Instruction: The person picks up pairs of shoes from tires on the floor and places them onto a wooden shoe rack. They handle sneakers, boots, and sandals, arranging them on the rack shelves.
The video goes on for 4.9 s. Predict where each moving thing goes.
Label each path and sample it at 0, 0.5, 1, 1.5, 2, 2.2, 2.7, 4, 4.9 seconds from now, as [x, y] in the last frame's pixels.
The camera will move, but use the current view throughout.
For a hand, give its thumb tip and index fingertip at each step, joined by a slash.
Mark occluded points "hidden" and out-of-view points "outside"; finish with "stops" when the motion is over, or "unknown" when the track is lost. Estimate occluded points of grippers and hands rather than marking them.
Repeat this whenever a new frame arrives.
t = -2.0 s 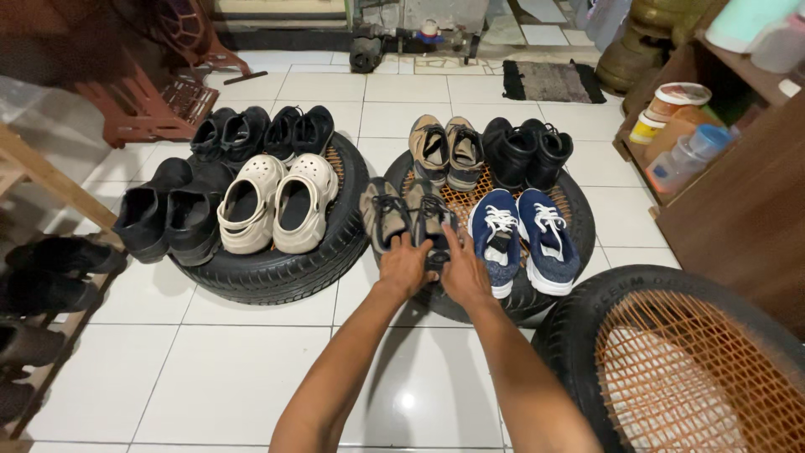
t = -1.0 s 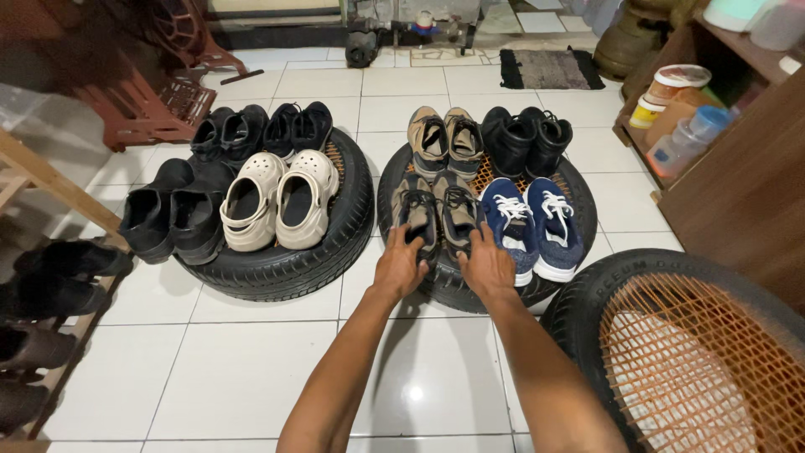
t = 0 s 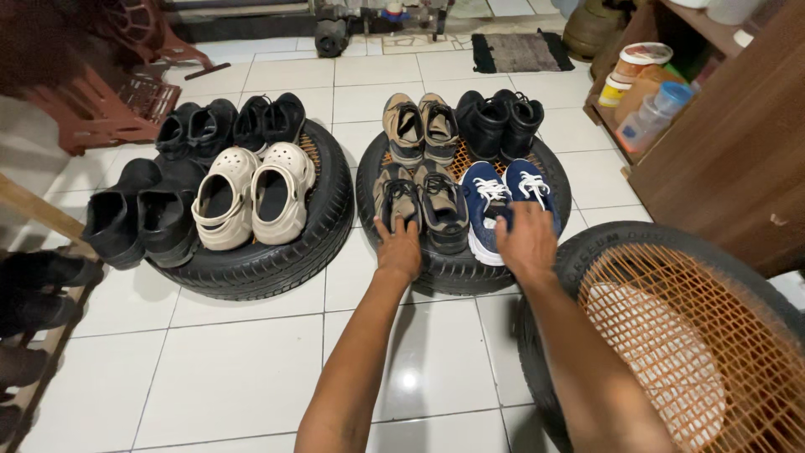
navy sneaker with white laces (left shoe): [487, 209] [487, 209] [487, 209] [487, 209] [487, 209] [487, 209] [494, 208] [501, 199] [502, 200]
navy sneaker with white laces (right shoe): [532, 198] [535, 200] [536, 201] [533, 198] [539, 199] [541, 198] [543, 197] [550, 196] [553, 197]
left hand: [409, 252]/[410, 227] [411, 256]/[417, 230] [413, 259]/[414, 233] [412, 256]/[413, 230] [454, 257]/[449, 214] [491, 270]/[489, 229] [503, 266]/[500, 223] [493, 259]/[496, 242] [490, 251]/[497, 236]
right hand: [498, 220]/[512, 204] [527, 237]/[536, 220] [530, 232]/[548, 212] [508, 224]/[533, 220] [506, 222]/[533, 220] [507, 223]/[534, 219] [521, 217]/[535, 222] [531, 254]/[536, 230] [536, 250]/[541, 227]

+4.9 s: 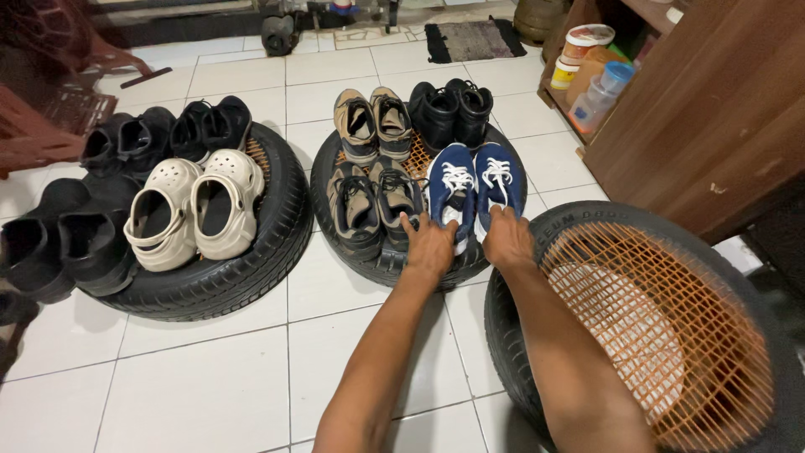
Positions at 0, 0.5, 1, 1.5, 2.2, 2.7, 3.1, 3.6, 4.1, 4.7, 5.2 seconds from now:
navy sneaker with white laces (left shoe): [453, 191] [452, 152] [355, 164] [228, 204] [30, 263] outside outside outside outside outside outside
navy sneaker with white laces (right shoe): [498, 185] [506, 169] [484, 148] [369, 159] [121, 216] [38, 229] [8, 224] outside outside outside outside
left hand: [448, 242]/[453, 227] [443, 226]/[435, 201] [362, 242]/[348, 214] [260, 287]/[233, 255] [96, 355]/[56, 326] [39, 370]/outside [31, 360]/outside [23, 352]/outside [24, 364]/outside outside outside
right hand: [491, 238]/[494, 215] [499, 228]/[502, 210] [477, 216]/[481, 194] [388, 226]/[382, 199] [167, 298]/[149, 263] [109, 302]/[82, 279] [93, 291]/[70, 274] [79, 294]/[59, 281] [79, 298]/[53, 283] [14, 308]/outside outside

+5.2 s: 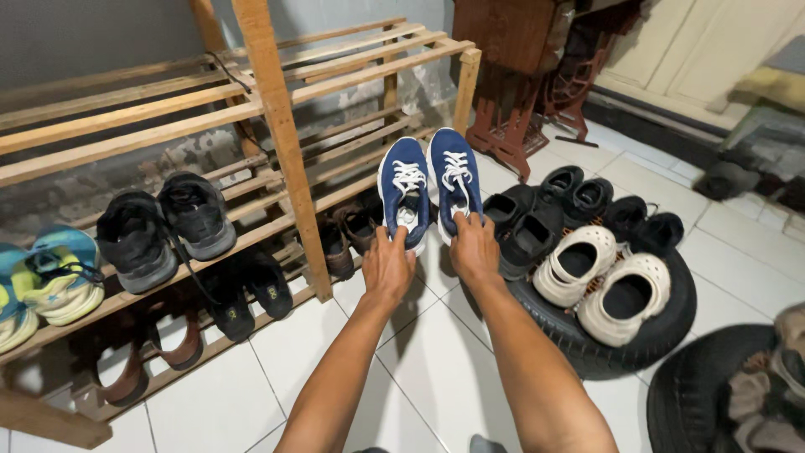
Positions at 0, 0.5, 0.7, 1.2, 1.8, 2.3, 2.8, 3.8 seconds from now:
navy sneaker with white laces (left shoe): [405, 190] [384, 184] [378, 184] [369, 186] [371, 192] [367, 197] [353, 197] [328, 177]
navy sneaker with white laces (right shoe): [455, 180] [428, 169] [423, 168] [413, 170] [418, 177] [414, 178] [411, 172] [390, 166]
left hand: [412, 253]/[404, 231] [394, 242]/[386, 223] [390, 240]/[382, 224] [382, 242]/[372, 225] [387, 250]/[374, 228] [384, 252]/[372, 230] [371, 251]/[359, 233] [356, 214]/[341, 193]
right hand: [457, 240]/[456, 221] [433, 225]/[432, 209] [430, 223]/[429, 208] [423, 220]/[421, 204] [431, 225]/[422, 210] [430, 224]/[422, 207] [424, 217]/[418, 202] [401, 212]/[398, 197]

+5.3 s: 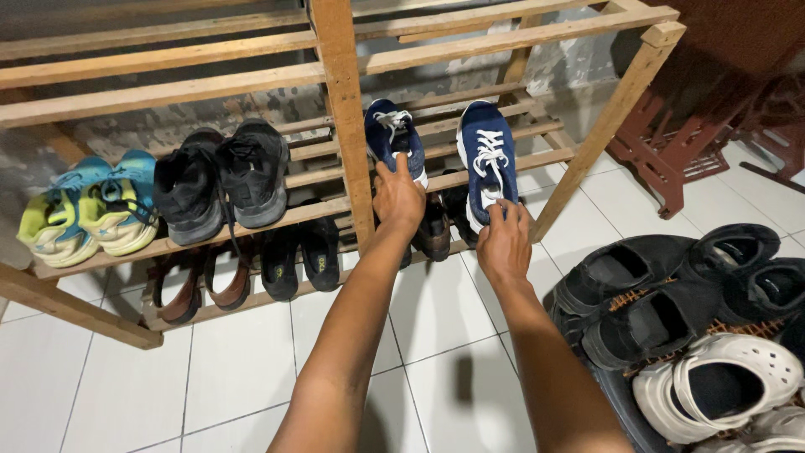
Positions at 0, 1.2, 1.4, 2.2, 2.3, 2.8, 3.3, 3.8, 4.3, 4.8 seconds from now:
navy sneaker with white laces (right shoe): [488, 162] [485, 160] [485, 160] [471, 151] [461, 145] [439, 130] [438, 138] stops
left hand: [417, 186]/[403, 159] [311, 129]/[275, 63] [311, 132]/[276, 62] [310, 124]/[278, 64] stops
right hand: [489, 229]/[488, 208] [488, 225]/[489, 205] [488, 225]/[490, 204] [491, 198]/[496, 179] [482, 190]/[486, 173] [454, 165]/[457, 146] [438, 181]/[477, 147] [429, 180]/[465, 151] [435, 183]/[468, 151] [392, 188]/[428, 165]

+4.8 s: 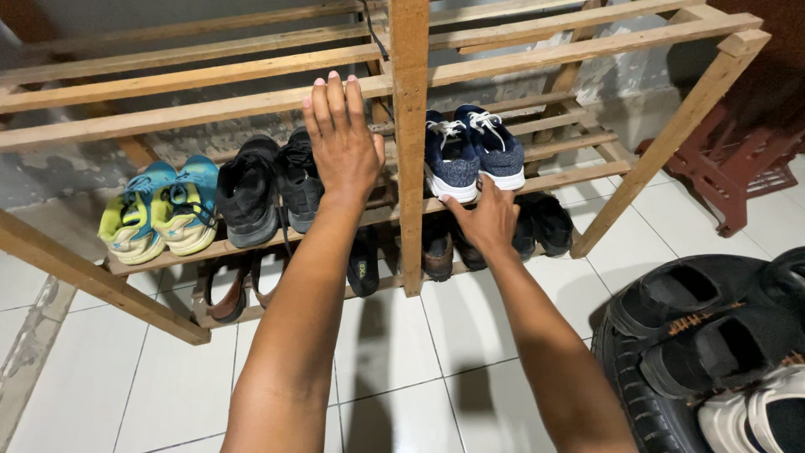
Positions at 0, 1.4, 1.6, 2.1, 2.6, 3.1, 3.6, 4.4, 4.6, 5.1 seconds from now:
right hand: [447, 199]/[484, 176] [435, 203]/[472, 179] [436, 202]/[474, 179] [486, 192]/[532, 168] [486, 189]/[522, 170] [483, 191]/[520, 170] [482, 190]/[521, 170] [510, 200]/[538, 170] [502, 197]/[532, 170] [495, 197]/[525, 176]

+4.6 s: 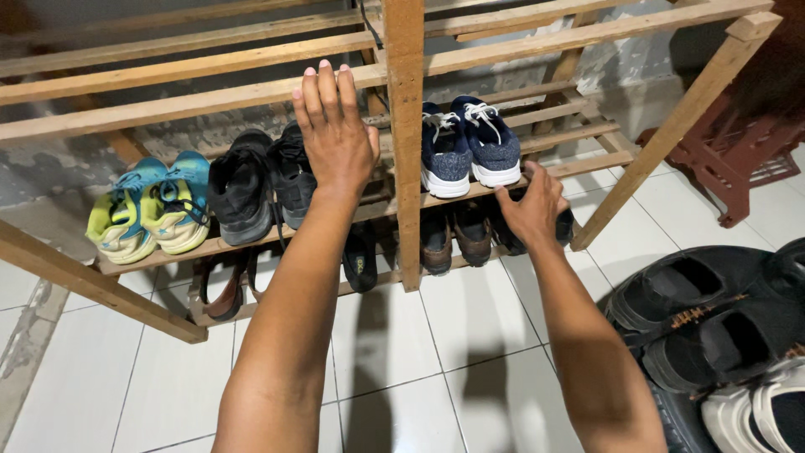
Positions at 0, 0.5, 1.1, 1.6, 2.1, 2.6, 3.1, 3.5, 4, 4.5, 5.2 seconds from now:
right hand: [498, 191]/[529, 162] [491, 191]/[521, 169] [451, 183]/[477, 167] [436, 194]/[467, 168] [436, 195]/[469, 167] [490, 175]/[524, 150] [485, 185]/[523, 163] [479, 185]/[527, 164] [482, 185]/[519, 164] [481, 188]/[519, 168] [493, 200]/[536, 176]

